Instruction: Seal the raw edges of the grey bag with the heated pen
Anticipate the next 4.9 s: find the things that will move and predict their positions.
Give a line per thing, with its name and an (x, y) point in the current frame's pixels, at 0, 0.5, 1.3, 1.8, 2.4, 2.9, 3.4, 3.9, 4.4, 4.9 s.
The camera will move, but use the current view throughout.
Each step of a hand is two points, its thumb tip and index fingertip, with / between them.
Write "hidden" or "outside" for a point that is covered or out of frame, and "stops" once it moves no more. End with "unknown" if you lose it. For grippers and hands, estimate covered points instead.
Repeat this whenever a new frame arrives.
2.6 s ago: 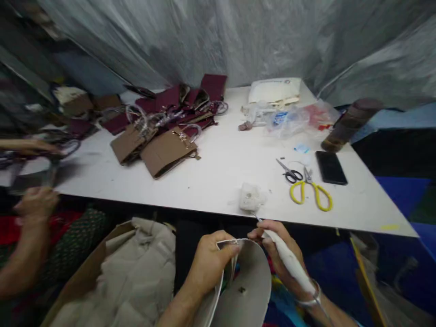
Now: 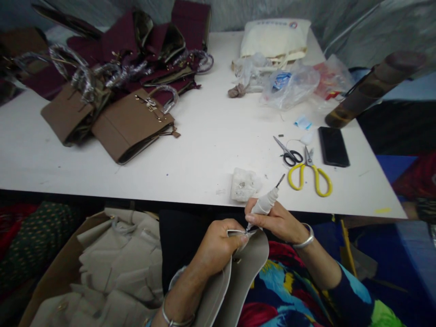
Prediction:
grey leather bag: (232, 274) (229, 265) (226, 270) (224, 277) (223, 285) (219, 307) outside outside outside outside
white heated pen: (264, 204) (289, 209) (275, 217) (272, 204) (266, 205) (283, 275) (271, 278) (270, 304) (265, 306) (266, 302)
left hand: (247, 237)/(246, 241) (231, 220)/(227, 224) (231, 219)/(225, 222) unknown
right hand: (245, 218)/(252, 224) (261, 197)/(259, 197) (250, 205)/(250, 200) (249, 209)/(247, 214) (243, 210)/(243, 215) (251, 259)/(244, 265) (235, 275)/(240, 258) (227, 314)/(239, 281) (225, 304)/(234, 286) (229, 285)/(238, 286)

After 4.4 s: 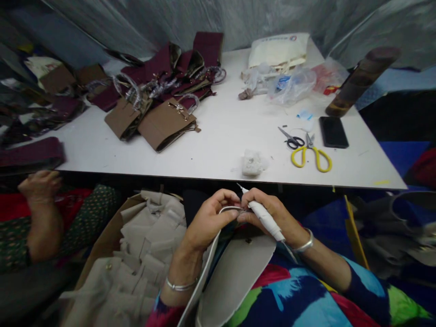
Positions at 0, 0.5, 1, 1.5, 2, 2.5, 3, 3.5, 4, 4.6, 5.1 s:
grey leather bag: (228, 272) (227, 272) (225, 262) (225, 261) (221, 251) (226, 246) (224, 246) (222, 244) (227, 247) (224, 242) (224, 230)
white heated pen: (266, 220) (266, 217) (259, 215) (260, 218) (261, 221) (264, 220) (268, 215) (267, 220) (272, 220) (279, 218) (301, 186)
left hand: (242, 211)/(237, 202) (227, 203)/(228, 198) unknown
right hand: (238, 218)/(244, 211) (241, 211)/(247, 211) (232, 209)/(237, 206) (236, 214)/(239, 210) (238, 215)/(240, 210) (241, 214)/(243, 210) (243, 210)/(247, 209) (242, 213)/(246, 214) (248, 216)/(251, 213) (255, 214)/(256, 209) (277, 180)/(271, 173)

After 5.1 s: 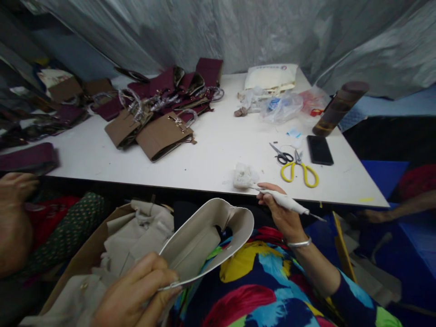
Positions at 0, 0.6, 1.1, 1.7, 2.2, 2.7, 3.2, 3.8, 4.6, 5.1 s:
grey leather bag: (208, 246) (208, 231) (218, 210) (217, 208) (214, 205) (215, 206) (217, 208) (217, 208) (211, 220) (205, 231)
white heated pen: (286, 202) (274, 181) (267, 184) (277, 186) (247, 200) (242, 206) (245, 209) (246, 214) (258, 222) (222, 275)
right hand: (264, 195)/(259, 188) (254, 179)/(255, 179) (248, 181)/(250, 179) (251, 183)/(252, 180) (220, 209)/(219, 210) (218, 215)/(216, 218) (220, 218)/(218, 221) (221, 221)/(217, 224) (226, 221)/(220, 215) (191, 281)/(197, 264)

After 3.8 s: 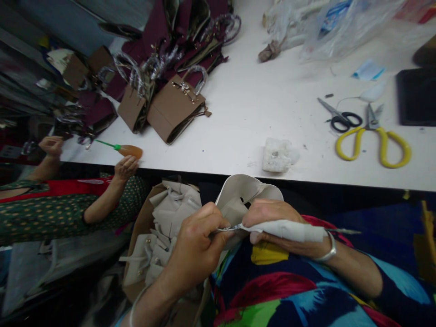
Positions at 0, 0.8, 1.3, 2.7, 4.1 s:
grey leather bag: (244, 211) (238, 231) (231, 244) (242, 244) (236, 266)
white heated pen: (289, 231) (315, 253) (258, 306) (252, 305) outside
left hand: (228, 227)/(229, 238) (224, 249)/(226, 263) (216, 280)/(220, 297) (229, 272)/(220, 281) (213, 253)/(222, 238)
right hand: (252, 239)/(247, 236) (260, 242)/(250, 230) (221, 304)/(227, 286) (209, 319)/(223, 273) outside/(255, 309)

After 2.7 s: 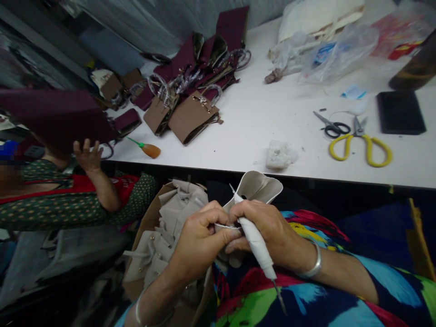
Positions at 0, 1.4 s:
grey leather bag: (249, 207) (243, 225)
white heated pen: (256, 245) (294, 255)
left hand: (237, 231)/(231, 236) (224, 220)/(230, 215)
right hand: (223, 252)/(234, 226) (237, 249)/(259, 239)

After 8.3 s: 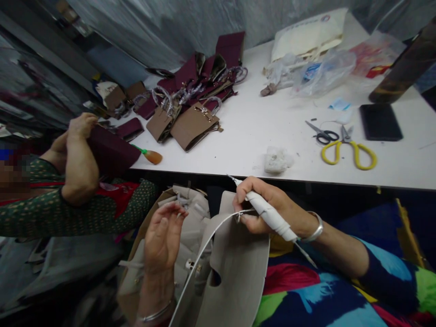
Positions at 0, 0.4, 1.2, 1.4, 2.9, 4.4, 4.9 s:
grey leather bag: (228, 268) (225, 258) hidden hidden (261, 208) (263, 217) (260, 212)
white heated pen: (270, 216) (262, 210) (288, 198) (309, 185) (299, 173) (294, 167) (319, 160)
left hand: (170, 216)/(180, 205) (235, 218)/(234, 200) unknown
right hand: (245, 223)/(242, 208) (237, 213)/(239, 200) (261, 193)/(252, 179) (282, 176)/(274, 179) (278, 169)/(280, 162) (275, 172)/(279, 180) (293, 158)/(291, 162)

